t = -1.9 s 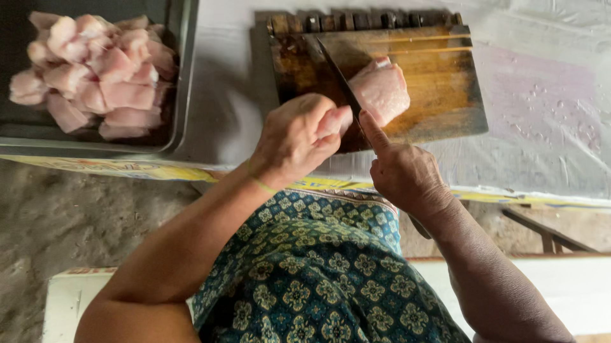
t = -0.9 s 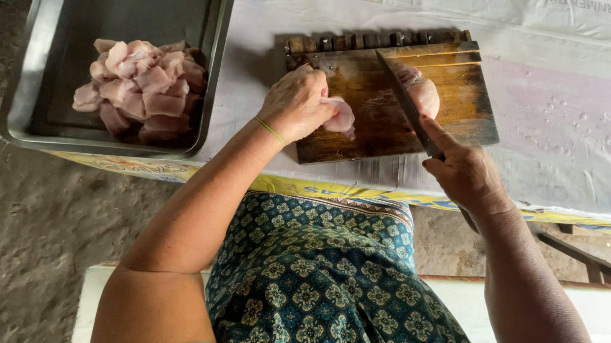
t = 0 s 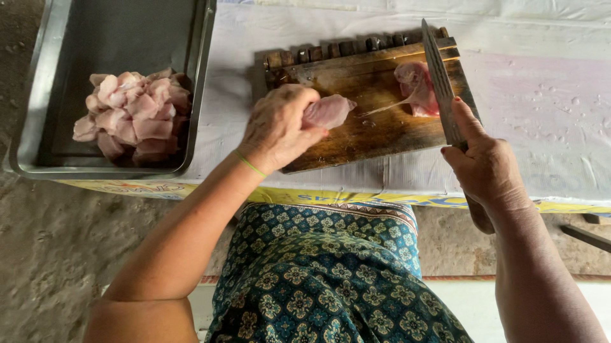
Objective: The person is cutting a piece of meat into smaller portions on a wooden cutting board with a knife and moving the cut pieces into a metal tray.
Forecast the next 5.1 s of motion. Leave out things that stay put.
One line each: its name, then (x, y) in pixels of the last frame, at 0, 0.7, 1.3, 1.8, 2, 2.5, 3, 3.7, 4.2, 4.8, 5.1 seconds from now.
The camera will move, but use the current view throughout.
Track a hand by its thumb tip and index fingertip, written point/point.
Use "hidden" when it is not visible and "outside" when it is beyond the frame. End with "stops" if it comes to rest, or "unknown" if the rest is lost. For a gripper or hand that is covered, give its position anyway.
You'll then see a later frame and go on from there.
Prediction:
long kitchen knife: (453, 129) (374, 161) (357, 165) (355, 165) (354, 164) (358, 168) (363, 161) (363, 165) (353, 155) (371, 180) (350, 142)
large sinewy slab of meat: (420, 89) (430, 78) stops
pink strip of meat: (327, 111) (317, 107) (319, 108) (317, 108) (319, 108) (319, 107) (325, 109) (326, 106) (325, 111) (300, 100) (298, 104)
left hand: (318, 126)/(308, 105) (300, 104)/(302, 100) (306, 117)/(305, 113) (306, 116)/(304, 109) (315, 121)/(308, 114) (314, 123)/(309, 113) (312, 107)/(313, 104) (322, 108)/(320, 107) (318, 119)/(320, 117) (298, 100)/(297, 100) (292, 97)/(294, 95)
right hand: (447, 153)/(462, 98) (380, 192)/(379, 140) (366, 196)/(359, 147) (370, 201)/(359, 149) (368, 203)/(357, 151) (373, 200)/(361, 150) (379, 201)/(369, 148) (375, 206)/(367, 152) (358, 182)/(352, 132) (378, 207)/(370, 153) (356, 159)/(347, 113)

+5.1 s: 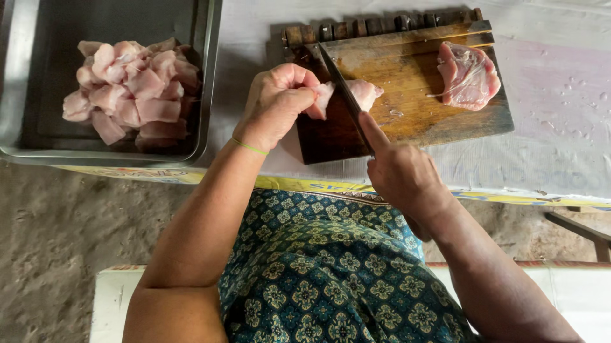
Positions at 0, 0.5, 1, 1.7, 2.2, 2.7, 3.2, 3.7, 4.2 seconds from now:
long kitchen knife: (370, 143) (378, 162) (387, 147) (430, 167) (417, 178) (415, 182) (418, 182) (404, 171) (393, 167)
pink strip of meat: (320, 99) (325, 95) (332, 121) (343, 112) (357, 89) (352, 101) (348, 115) (343, 119) hidden
thick pink meat chunk: (364, 94) (364, 94) (371, 93) (430, 87) (420, 89) stops
left hand: (313, 90)/(316, 88) (322, 98)/(323, 89) (339, 120)/(337, 112) (349, 111)/(329, 105) (357, 75)/(344, 83) (351, 115)/(347, 100) (355, 116)/(344, 99) (372, 56)/(347, 34) (381, 67)/(359, 33)
right hand: (375, 162)/(370, 111) (386, 187)/(382, 138) (393, 160)/(387, 109) (423, 189)/(439, 141) (411, 199)/(427, 152) (408, 203)/(420, 155) (412, 203)/(421, 156) (404, 190)/(404, 142) (395, 186)/(391, 139)

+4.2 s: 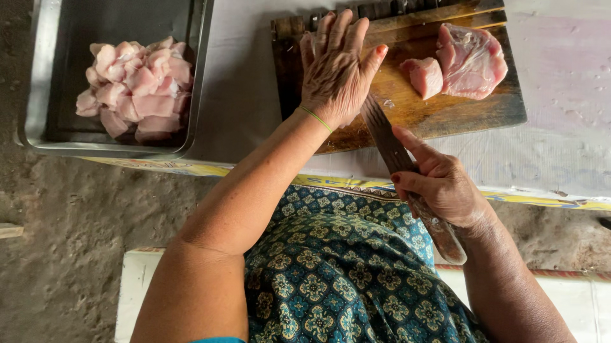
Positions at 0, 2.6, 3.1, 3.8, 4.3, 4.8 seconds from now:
long kitchen knife: (397, 159) (374, 171) (372, 169) (335, 145) (353, 140) (347, 146)
right hand: (398, 179)/(395, 130) (368, 193)/(378, 140) (364, 184)/(370, 131) (350, 164)/(333, 119) (357, 161)/(352, 108) (358, 168)/(347, 114)

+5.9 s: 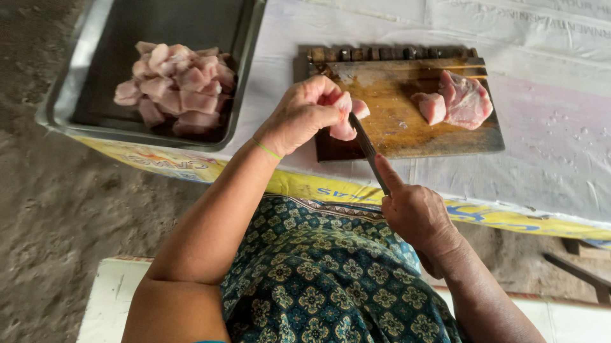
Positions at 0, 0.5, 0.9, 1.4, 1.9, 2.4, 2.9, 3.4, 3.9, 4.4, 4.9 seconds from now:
long kitchen knife: (390, 189) (409, 184) (460, 145) (466, 144) (468, 142) (472, 144) (473, 142) (477, 173) (479, 189) (429, 188) (413, 192)
pink strip of meat: (341, 118) (141, 63) hidden hidden hidden hidden hidden hidden hidden hidden hidden
thick pink meat chunk: (431, 107) (431, 107) (431, 107) (431, 107) (431, 107) (431, 107) (431, 107) (431, 107) (411, 117) (359, 114) (361, 117)
small meat wedge: (360, 109) (360, 109) (360, 109) (352, 107) (173, 56) hidden hidden hidden hidden hidden hidden
left hand: (346, 108)/(342, 104) (140, 55)/(126, 45) (327, 103)/(320, 88) (353, 105)/(342, 103) (181, 59)/(164, 53) (204, 76)/(190, 70) (184, 36)/(167, 39) (396, 121)/(405, 106) (410, 115)/(405, 113) (343, 104)/(363, 97) (359, 119)/(360, 114)
right hand: (390, 200)/(386, 152) (408, 199)/(411, 154) (456, 168)/(466, 122) (467, 167)/(472, 127) (469, 166)/(474, 126) (472, 167)/(479, 121) (473, 163)/(477, 122) (475, 201)/(485, 150) (476, 218)/(487, 169) (426, 221)/(437, 171) (407, 220)/(420, 172)

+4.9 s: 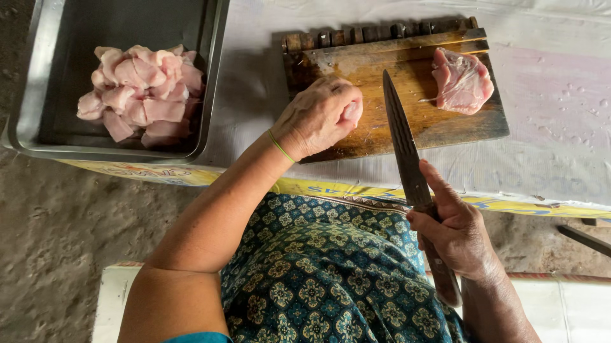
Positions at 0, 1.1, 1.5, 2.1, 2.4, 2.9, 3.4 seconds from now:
long kitchen knife: (416, 189) (409, 184) (401, 177) (402, 186) (395, 180) (365, 142) (384, 168)
thick pink meat chunk: (351, 111) (353, 107) (345, 114) (339, 113) (338, 115) (337, 117) (338, 112)
left hand: (351, 113)/(351, 108) (353, 119)/(349, 92) (340, 108)/(340, 99) (339, 106)/(333, 104) stops
right hand: (410, 220)/(425, 166) (409, 219)/(418, 165) (404, 209)/(405, 157) (404, 215)/(401, 162) (399, 209)/(392, 157) (374, 173)/(369, 122) (391, 197)/(381, 148)

